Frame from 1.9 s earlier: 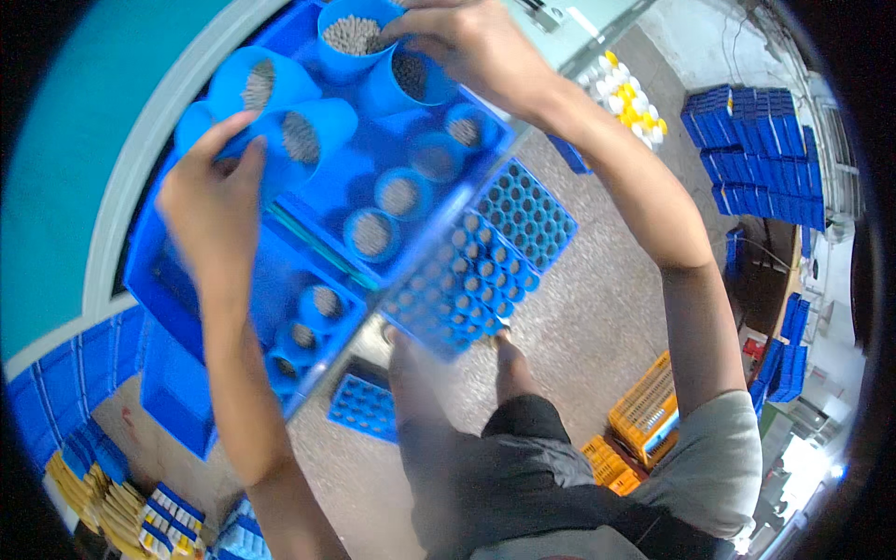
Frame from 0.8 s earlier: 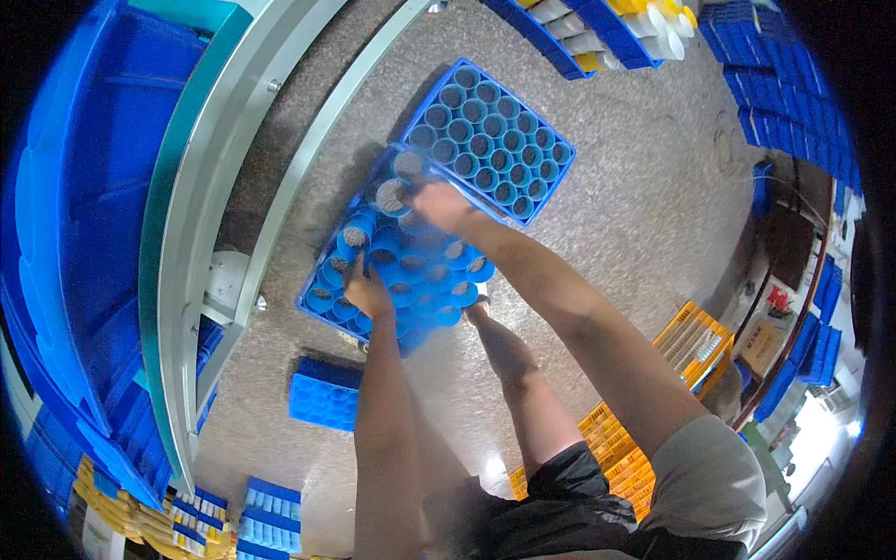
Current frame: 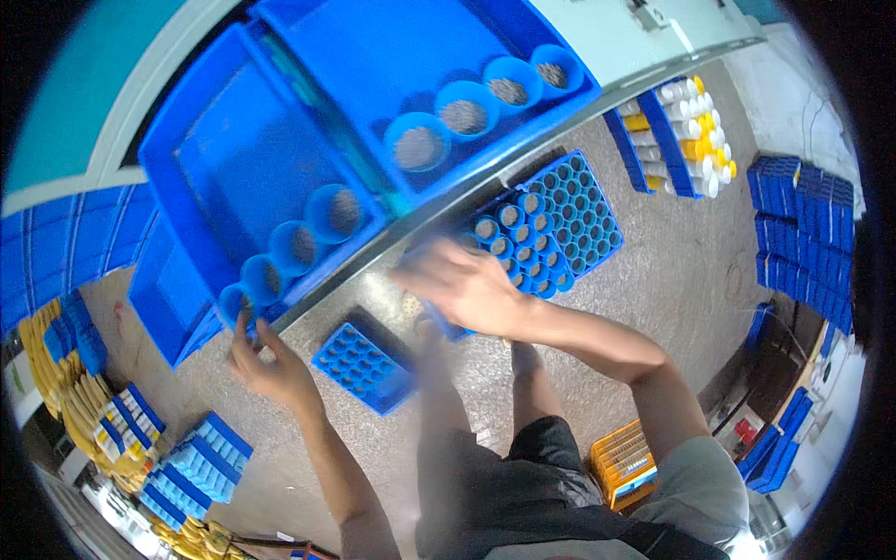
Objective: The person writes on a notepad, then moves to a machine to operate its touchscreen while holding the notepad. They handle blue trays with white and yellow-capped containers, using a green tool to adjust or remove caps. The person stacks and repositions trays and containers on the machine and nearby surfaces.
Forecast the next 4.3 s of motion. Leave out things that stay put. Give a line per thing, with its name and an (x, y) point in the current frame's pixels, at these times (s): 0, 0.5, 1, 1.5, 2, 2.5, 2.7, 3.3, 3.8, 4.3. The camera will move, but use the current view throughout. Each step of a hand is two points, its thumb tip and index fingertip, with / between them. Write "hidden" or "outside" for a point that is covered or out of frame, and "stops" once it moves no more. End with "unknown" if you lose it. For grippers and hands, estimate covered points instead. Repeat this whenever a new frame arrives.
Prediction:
bunch of filled blue cups: (252, 291) (206, 249) (396, 68) (416, 102) (433, 383) (388, 425) (383, 402) (386, 394) (386, 394) hidden
bunch of filled blue cups: (315, 228) (295, 174) (499, 45) (489, 67) (580, 273) (411, 404) (398, 382) (400, 383) (400, 383) hidden
blue plastic tray: (413, 70) (413, 70) (413, 70) (413, 70) (413, 70) (413, 70) (413, 70) (413, 70) (413, 70) (414, 43)
left hand: (267, 321)/(259, 322) (201, 248)/(198, 267) (395, 61)/(375, 76) (437, 111)/(429, 92) (452, 412)/(441, 405) (388, 428)/(390, 425) (384, 406)/(382, 401) (391, 399)/(383, 390) (429, 424)/(421, 418) (410, 445)/(403, 441)
right hand: (432, 290)/(399, 271) (314, 249)/(326, 178) (493, 69)/(504, 50) (505, 77)/(492, 61) (599, 296)/(575, 284) (418, 405)/(410, 401) (403, 388)/(398, 383) (451, 372)/(446, 367) (530, 315)/(531, 310) (507, 87)/(494, 95)

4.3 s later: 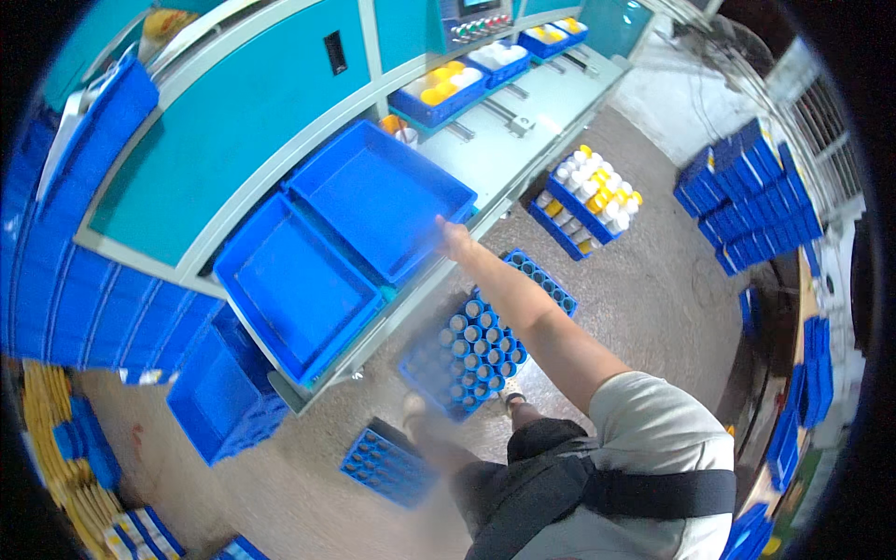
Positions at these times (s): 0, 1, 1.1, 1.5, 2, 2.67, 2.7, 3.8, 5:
blue plastic tray: (381, 199) (584, 528) (572, 559) (597, 556) (729, 499) (739, 537) (737, 539) outside (721, 543)
blue plastic tray: (297, 287) (511, 357) (540, 364) (645, 389) (773, 414) (791, 452) stops
blue tray holding pale blue cups: hidden (743, 532) (743, 532) (743, 532) (743, 532) (743, 532) (743, 532) (754, 501) (763, 496)
stack of blue cups: hidden outside outside outside outside outside outside outside (737, 543)
left hand: (438, 507)/(432, 507) (421, 325)/(425, 325) (479, 373)/(475, 355) (568, 466)/(577, 441) (748, 409)/(745, 404) (790, 430)/(787, 429) (790, 431)/(787, 431) (765, 472)/(770, 468) (744, 556)/outside
right hand: (434, 212)/(430, 220) (563, 544)/(561, 541) outside outside (701, 535)/(698, 532) (734, 537)/(731, 536) (734, 538)/(730, 537) outside outside

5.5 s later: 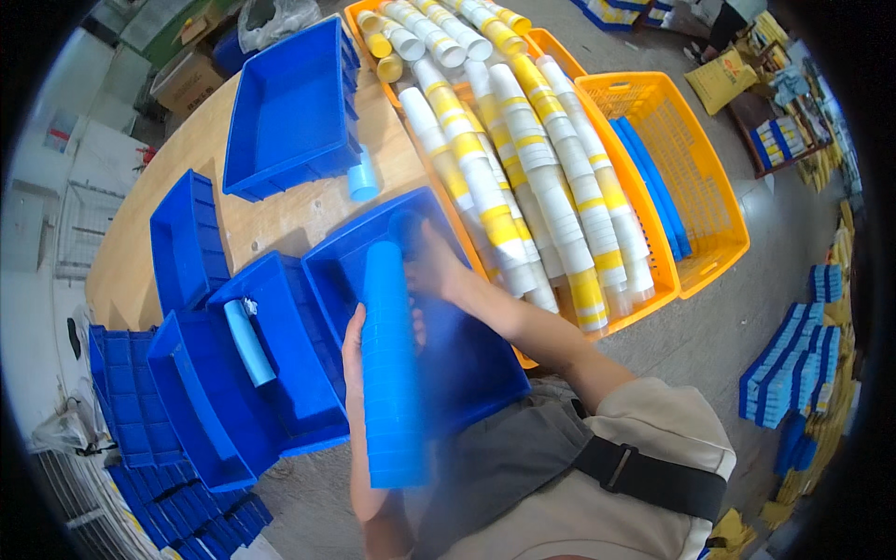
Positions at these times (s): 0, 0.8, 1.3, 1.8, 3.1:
stack of blue cups: (391, 364) (377, 381) (371, 393) (398, 378) (393, 372)
empty blue cup: hidden (346, 295) (349, 252) stops
empty blue cup: hidden hidden (340, 298) (328, 282) (328, 282)
empty blue cup: hidden hidden hidden (384, 295) (399, 264)
left hand: (355, 310)/(404, 305) (341, 338)/(379, 344) (335, 354)/(378, 358) (378, 361)/(411, 365) (369, 385)/(403, 391)
right hand: (408, 224)/(386, 249) (348, 287)/(348, 313) (344, 296)/(342, 318) (391, 280)/(374, 300) (399, 323)/(385, 336)

